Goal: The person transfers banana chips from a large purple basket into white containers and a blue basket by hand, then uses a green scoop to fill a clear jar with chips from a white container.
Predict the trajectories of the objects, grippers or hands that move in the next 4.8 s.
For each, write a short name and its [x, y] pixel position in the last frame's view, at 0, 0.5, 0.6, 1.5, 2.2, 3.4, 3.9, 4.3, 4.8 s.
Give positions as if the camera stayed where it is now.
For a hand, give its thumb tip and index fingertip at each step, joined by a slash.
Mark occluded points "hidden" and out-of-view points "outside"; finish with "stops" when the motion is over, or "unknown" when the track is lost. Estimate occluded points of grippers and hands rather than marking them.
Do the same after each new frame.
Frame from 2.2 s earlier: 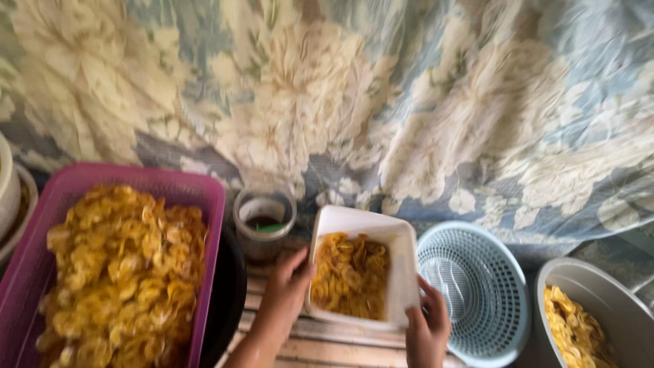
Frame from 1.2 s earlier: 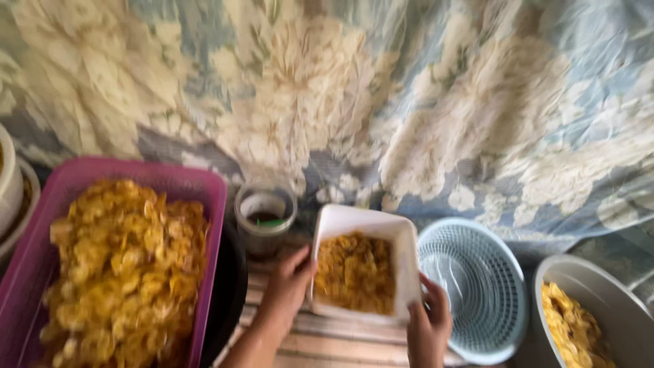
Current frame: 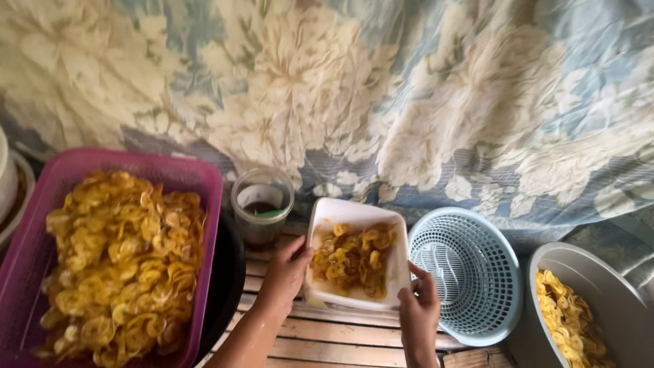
white square plastic container: [357, 256] [356, 250] [364, 250] [358, 253] [365, 252] [371, 253] [370, 251] [368, 256] [363, 259]
left hand: [312, 254]/[317, 247] [312, 249]/[316, 244] [312, 251]/[308, 239] [315, 251]/[319, 246] [313, 254]/[311, 244] [316, 254]/[312, 242] [314, 250]/[309, 241] stops
right hand: [402, 295]/[409, 266] [403, 289]/[409, 261] [411, 288]/[422, 261] [405, 289]/[412, 260] [409, 295]/[422, 270] [416, 299]/[427, 267] [416, 290]/[428, 266] [417, 297]/[425, 268] [411, 296]/[419, 267]

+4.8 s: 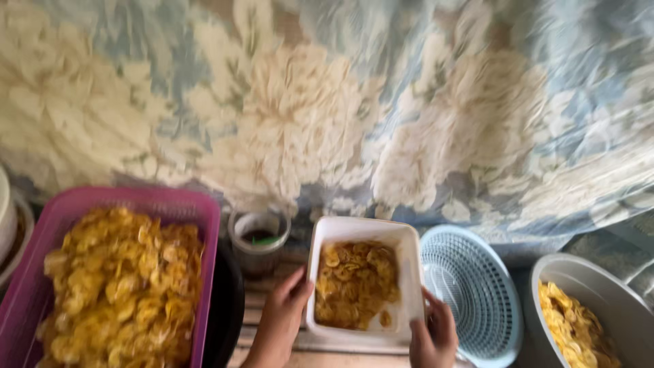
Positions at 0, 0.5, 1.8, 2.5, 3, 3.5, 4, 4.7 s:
right hand: [414, 318]/[422, 289] [416, 320]/[425, 288] [415, 314]/[425, 288] [414, 315]/[419, 288] [412, 319]/[417, 292] [407, 322]/[414, 297] [408, 320]/[411, 293] [405, 321]/[410, 294]

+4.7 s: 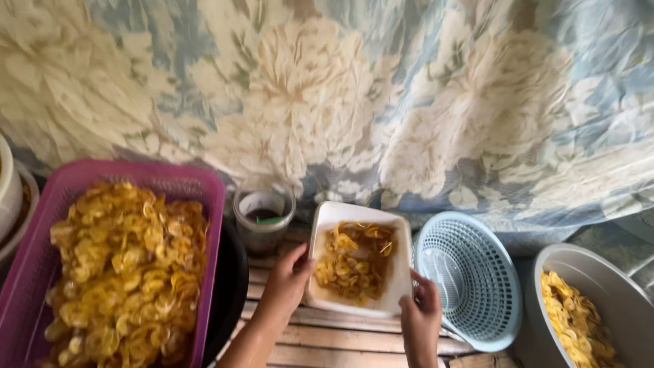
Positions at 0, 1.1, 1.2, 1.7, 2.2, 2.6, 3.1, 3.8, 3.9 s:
white square plastic container: [359, 260] [362, 260] [369, 250] [368, 260] [364, 254] [360, 259] [359, 263] [354, 258] [360, 254]
right hand: [403, 302]/[409, 276] [410, 293]/[415, 267] [414, 296]/[427, 269] [413, 302]/[428, 275] [411, 295]/[423, 264] [407, 297]/[413, 265] [409, 303]/[414, 272] [406, 298]/[413, 269] [410, 295]/[417, 265]

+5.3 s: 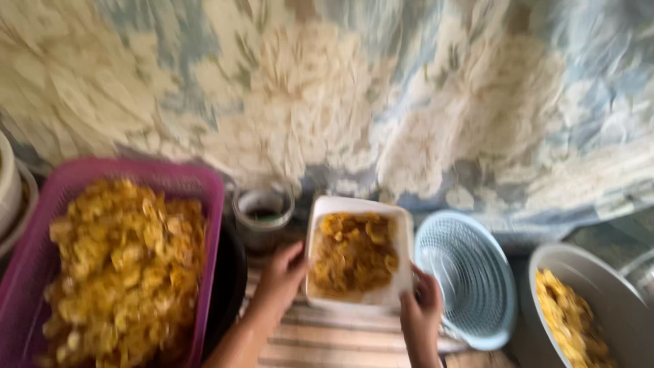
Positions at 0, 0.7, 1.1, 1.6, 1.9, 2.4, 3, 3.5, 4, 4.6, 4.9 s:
white square plastic container: [359, 255] [364, 259] [364, 252] [364, 250] [368, 253] [364, 249] [561, 247] [527, 238] [528, 264] [534, 260] [530, 273]
left hand: [312, 259]/[307, 245] [313, 260]/[308, 245] [312, 253]/[311, 237] [311, 256]/[308, 241] [315, 257]/[313, 238] [319, 252]/[321, 238] [422, 267]/[414, 251] [412, 273]/[410, 256] [406, 272]/[413, 268] [412, 266]/[414, 263] [407, 274]/[412, 265]
right hand: [405, 294]/[410, 269] [411, 301]/[423, 277] [412, 294]/[419, 265] [412, 294]/[417, 284] [414, 297]/[426, 269] [414, 282]/[423, 258] [589, 273]/[615, 238] [529, 279]/[514, 253] [533, 305]/[511, 278] [545, 316]/[529, 285] [555, 318]/[536, 291]

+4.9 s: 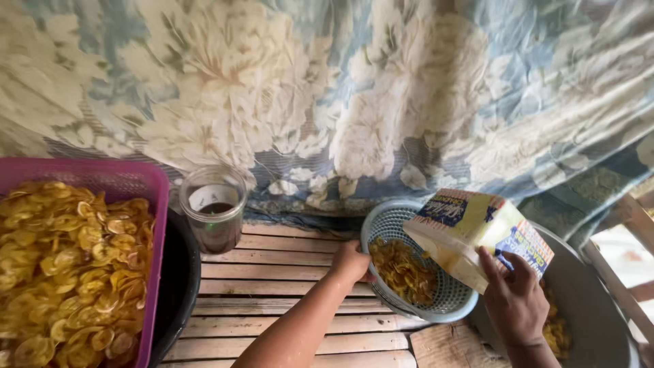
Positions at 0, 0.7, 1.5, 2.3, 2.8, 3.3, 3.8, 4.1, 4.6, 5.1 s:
white square plastic container: [478, 240] [489, 232] [316, 247] [303, 264] [298, 259] [301, 258] [303, 254] [307, 252] [302, 255] [301, 257]
handful of banana chips: hidden hidden hidden hidden hidden [524, 297] [525, 235] [346, 218] [305, 255] [305, 255]
left hand: [373, 259]/[378, 250] [369, 228]/[353, 211] [266, 246]/[263, 236] [261, 262]/[255, 253] [257, 257]/[248, 244] [259, 257]/[250, 246] [261, 254]/[255, 249] [261, 254]/[255, 244] [258, 255]/[252, 244] [263, 253]/[252, 234]
right hand: [503, 278]/[484, 255] [531, 265]/[561, 222] [519, 251]/[533, 255] [482, 314]/[499, 290] [481, 317]/[493, 295] [517, 298]/[524, 281] [528, 228]/[526, 212] [335, 223]/[339, 194] [433, 205]/[425, 195] [465, 295]/[480, 267]

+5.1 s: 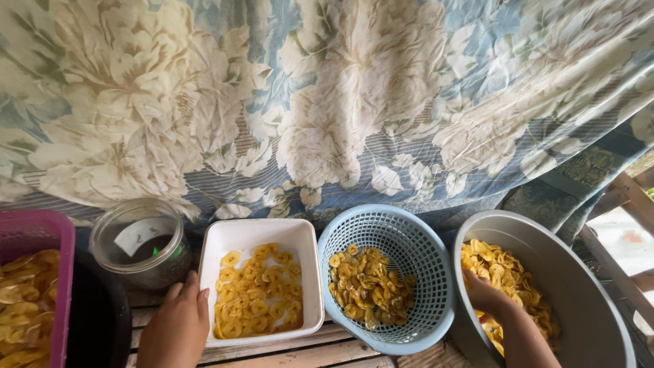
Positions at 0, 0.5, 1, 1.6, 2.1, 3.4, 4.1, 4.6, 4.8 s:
green measuring scoop: [166, 252] [166, 252] [166, 252] [166, 252] [166, 252] [186, 257] [194, 257] [211, 238] [225, 233]
clear plastic jar: [142, 245] [142, 245] [142, 245] [142, 245] [142, 245] [157, 242] [159, 245] [166, 246] [166, 246]
handful of banana chips: hidden hidden [489, 287] [446, 233] [242, 291] hidden hidden hidden hidden
left hand: [207, 287]/[195, 265] [349, 252]/[349, 247] [346, 238]/[348, 240] [226, 261]/[230, 249] [193, 317]/[181, 288] [129, 217]/[123, 221] [138, 214]/[126, 222] [142, 211]/[130, 220] [143, 210]/[132, 219]
right hand: [446, 298]/[460, 265] [444, 298]/[457, 268] [476, 299]/[485, 287] [434, 240]/[432, 211] [253, 258]/[258, 252] [165, 246]/[178, 249] [157, 255]/[164, 255] [229, 245]/[227, 244] [248, 245]/[244, 245]

